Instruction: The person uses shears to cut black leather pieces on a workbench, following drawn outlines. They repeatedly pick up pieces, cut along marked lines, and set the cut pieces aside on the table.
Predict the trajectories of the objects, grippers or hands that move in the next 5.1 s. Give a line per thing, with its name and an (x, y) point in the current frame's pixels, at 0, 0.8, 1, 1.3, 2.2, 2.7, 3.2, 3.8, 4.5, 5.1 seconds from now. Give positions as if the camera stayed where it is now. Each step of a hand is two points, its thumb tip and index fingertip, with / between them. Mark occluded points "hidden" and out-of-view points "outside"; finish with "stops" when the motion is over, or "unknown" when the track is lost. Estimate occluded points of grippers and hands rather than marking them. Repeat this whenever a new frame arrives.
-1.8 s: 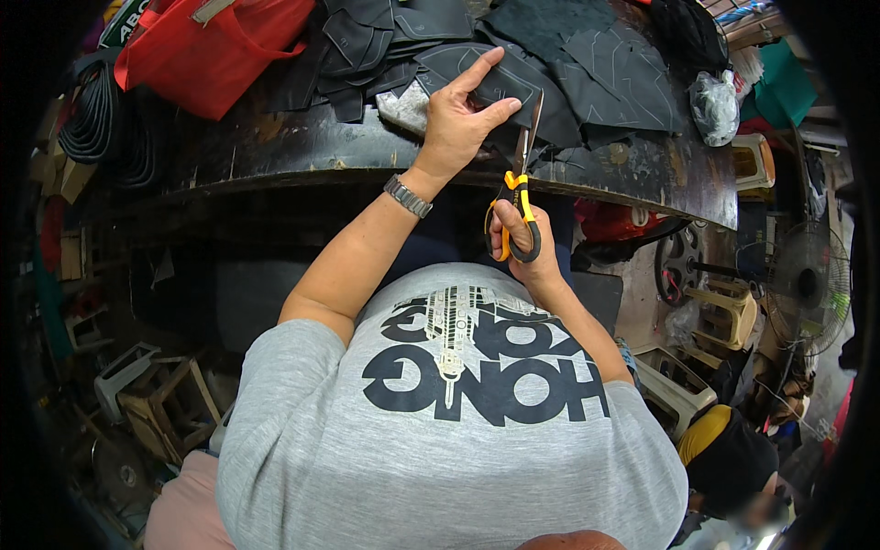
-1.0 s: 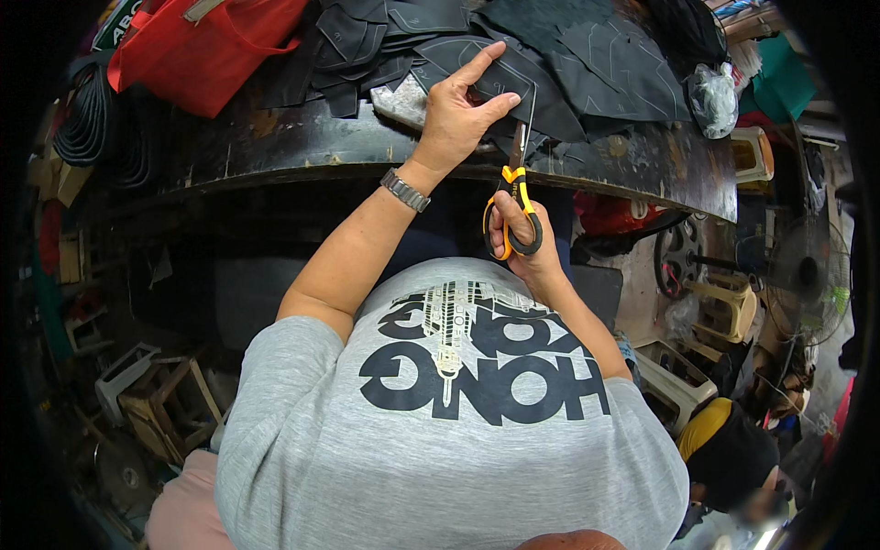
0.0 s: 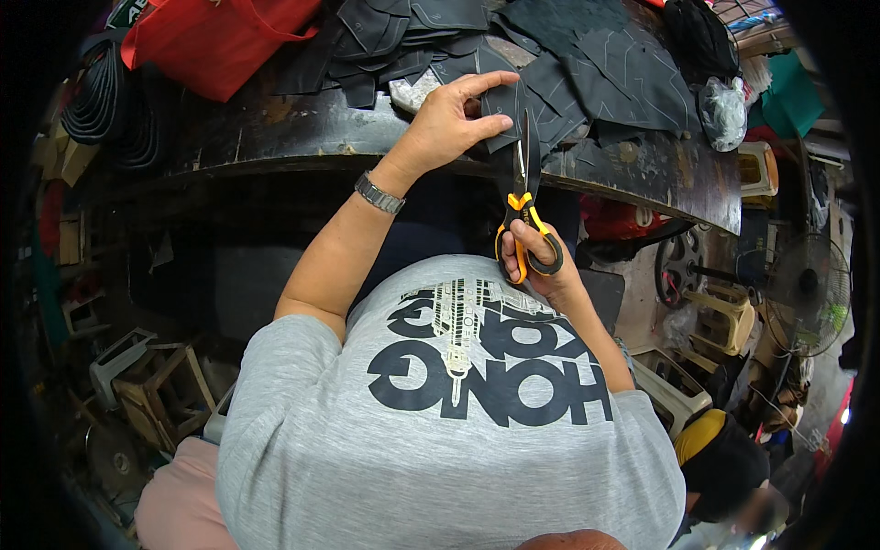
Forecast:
yellow and black shears: (523, 197) (520, 197) (523, 200) (523, 203) (522, 206) (518, 208) (521, 189) (524, 159) (530, 108) (577, 75)
small black leather piece: (505, 107) (506, 117) (510, 116) (509, 120) (510, 122) (508, 120) (504, 121) (508, 86) (509, 38) (491, 63)
left hand: (504, 125)/(515, 81) (510, 139)/(520, 87) (514, 144)/(521, 91) (515, 149)/(523, 95) (517, 150)/(523, 89) (515, 147)/(518, 85) (517, 152)/(519, 81) (518, 110)/(511, 50) (519, 55)/(507, 0) (488, 79)/(502, 57)
right hand: (513, 221)/(510, 247) (522, 221)/(499, 246) (518, 229)/(501, 249) (512, 233)/(501, 249) (516, 234)/(509, 256) (501, 237)/(507, 257) (508, 217)/(510, 239) (512, 181)/(509, 210) (504, 120)/(519, 155) (540, 94)/(530, 104)

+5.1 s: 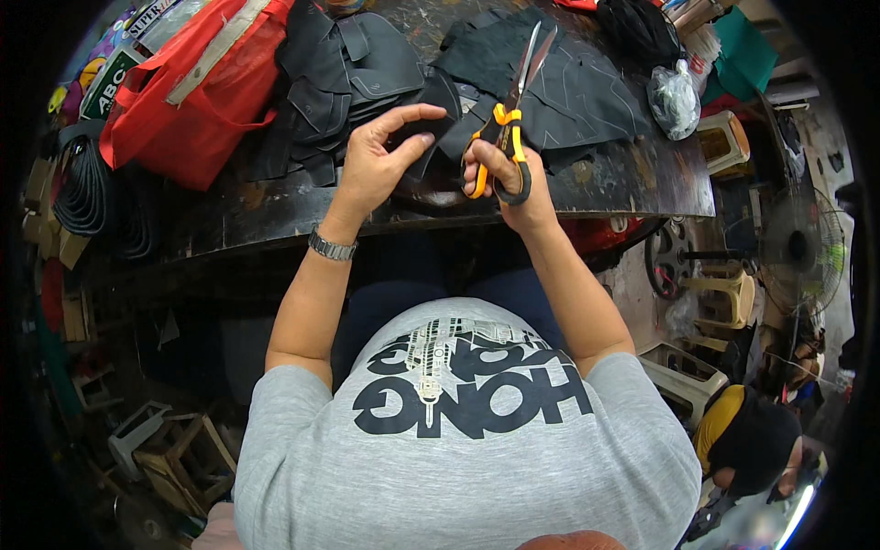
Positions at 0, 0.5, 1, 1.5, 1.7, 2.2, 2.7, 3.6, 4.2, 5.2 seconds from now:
yellow and black shears: (509, 115) (522, 151) (581, 146) (556, 148) (546, 162) (485, 222) (485, 213) (485, 217) (487, 210) (494, 233)
small black leather piece: (429, 124) (468, 193) (494, 143) (488, 179) (479, 177) (452, 156) (452, 156) (447, 150) (450, 149) (448, 160)
left hand: (430, 139)/(438, 115) (467, 205)/(487, 159) (466, 189)/(457, 126) (475, 185)/(482, 154) (476, 188)/(481, 156) (467, 171)/(453, 130) (468, 172)/(454, 132) (463, 164)/(449, 124) (469, 172)/(451, 125) (452, 180)/(461, 125)
right hand: (477, 144)/(473, 153) (480, 183)/(488, 181) (534, 159)/(532, 155) (518, 174)/(514, 170) (520, 186)/(509, 187) (468, 257)/(465, 258) (463, 241)/(468, 248) (463, 247)/(474, 264) (469, 240)/(474, 251) (480, 266)/(494, 278)

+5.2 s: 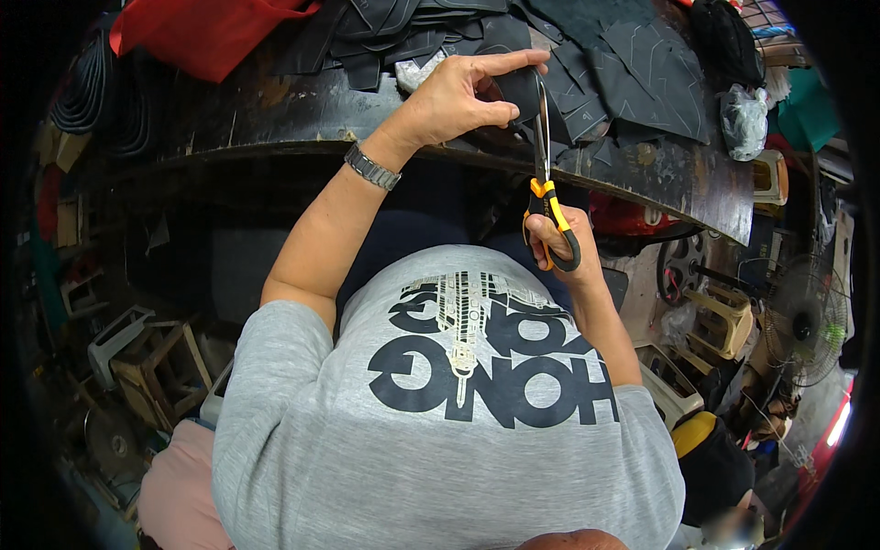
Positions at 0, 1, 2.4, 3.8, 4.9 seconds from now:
left hand: (517, 114)/(543, 59) (535, 121)/(544, 54) (537, 123)/(546, 64) (520, 128)/(531, 74) (520, 130)/(534, 78)

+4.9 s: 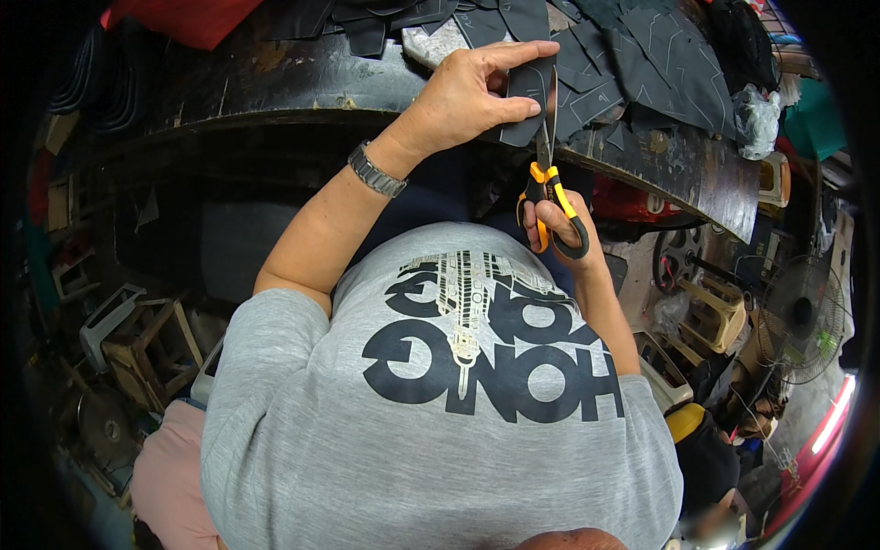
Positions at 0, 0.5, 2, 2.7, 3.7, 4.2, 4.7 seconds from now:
yellow and black shears: (545, 169) (545, 173) (556, 156) (560, 154) (560, 173) (566, 167) (555, 173)
small black leather piece: (529, 85) (530, 84) (541, 99) (530, 100) (517, 104) (510, 82) outside
left hand: (533, 112)/(551, 58) (535, 110)/(554, 51) (545, 122)/(549, 87) (532, 113)/(547, 86) (514, 111)/(540, 92) (510, 96)/(528, 75) outside
right hand: (533, 205)/(528, 216) (522, 205)/(529, 219) (534, 189)/(528, 199) (548, 186)/(540, 200) (544, 207)/(550, 223) (550, 196)/(551, 217) (536, 200)/(531, 217)

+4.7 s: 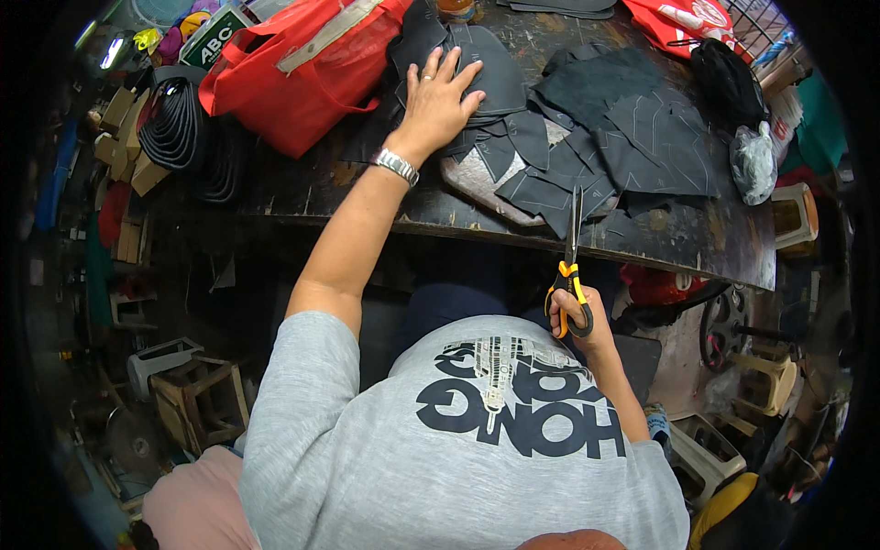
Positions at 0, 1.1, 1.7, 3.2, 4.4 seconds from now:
yellow and black shears: (569, 265) (612, 264) (597, 269) (580, 284) (583, 272)
small black leather piece: (465, 76) (484, 77) stops
large black leather sheet with outlines: (657, 144) (657, 144) (660, 146) (615, 180) (613, 175)
left hand: (479, 96)/(478, 65) (590, 137)/(591, 117) (639, 115)/(637, 90) (519, 143)/(530, 115) (498, 173)/(443, 119)
right hand: (554, 290)/(553, 306) (616, 276)/(584, 288) (591, 287)/(565, 303) (579, 313)/(564, 324) (593, 289)/(561, 315)

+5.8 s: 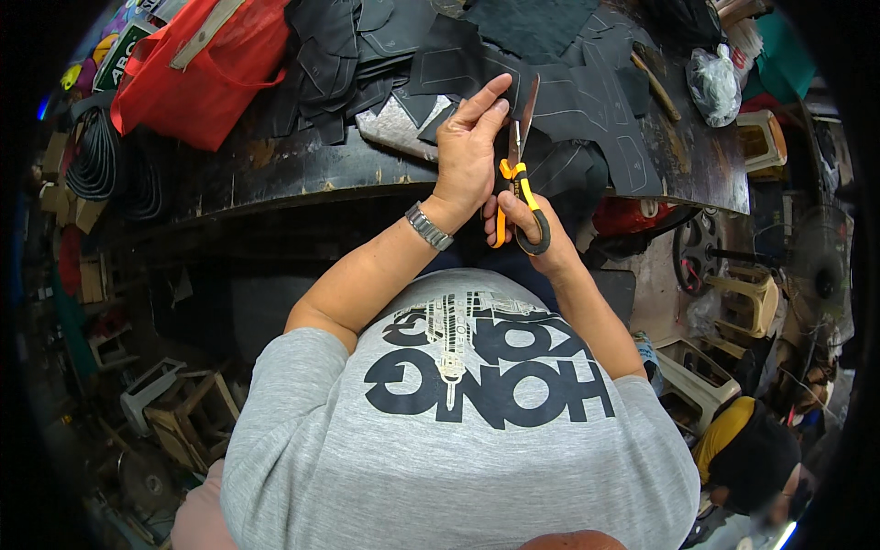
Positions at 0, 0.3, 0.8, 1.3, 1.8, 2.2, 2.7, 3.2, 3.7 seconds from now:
yellow and black shears: (514, 168) (514, 166) (511, 168) (516, 160) (516, 156) (524, 143) (607, 90) (532, 181) (525, 196)
large black leather sheet with outlines: (571, 110) (573, 109) (572, 109) (575, 103) (572, 103) (583, 103) (621, 95) (607, 101) (607, 101)
black leather strip with outline: hidden hidden hidden hidden hidden (456, 82) (476, 92) (472, 91) (477, 105)
left hand: (503, 106)/(502, 78) (506, 109)/(505, 86) (502, 110)/(498, 84) (504, 111)/(500, 85) (504, 109)/(500, 82) (514, 113)/(502, 71) (498, 101)/(494, 67) (503, 122)/(491, 61) (508, 131)/(491, 74)
right hand: (500, 191)/(490, 212) (498, 191)/(488, 207) (498, 196)/(490, 215) (502, 183)/(497, 207) (498, 179)/(501, 205) (510, 158)/(516, 193) (602, 75)/(594, 93) (524, 209)/(509, 227) (505, 227)/(510, 240)

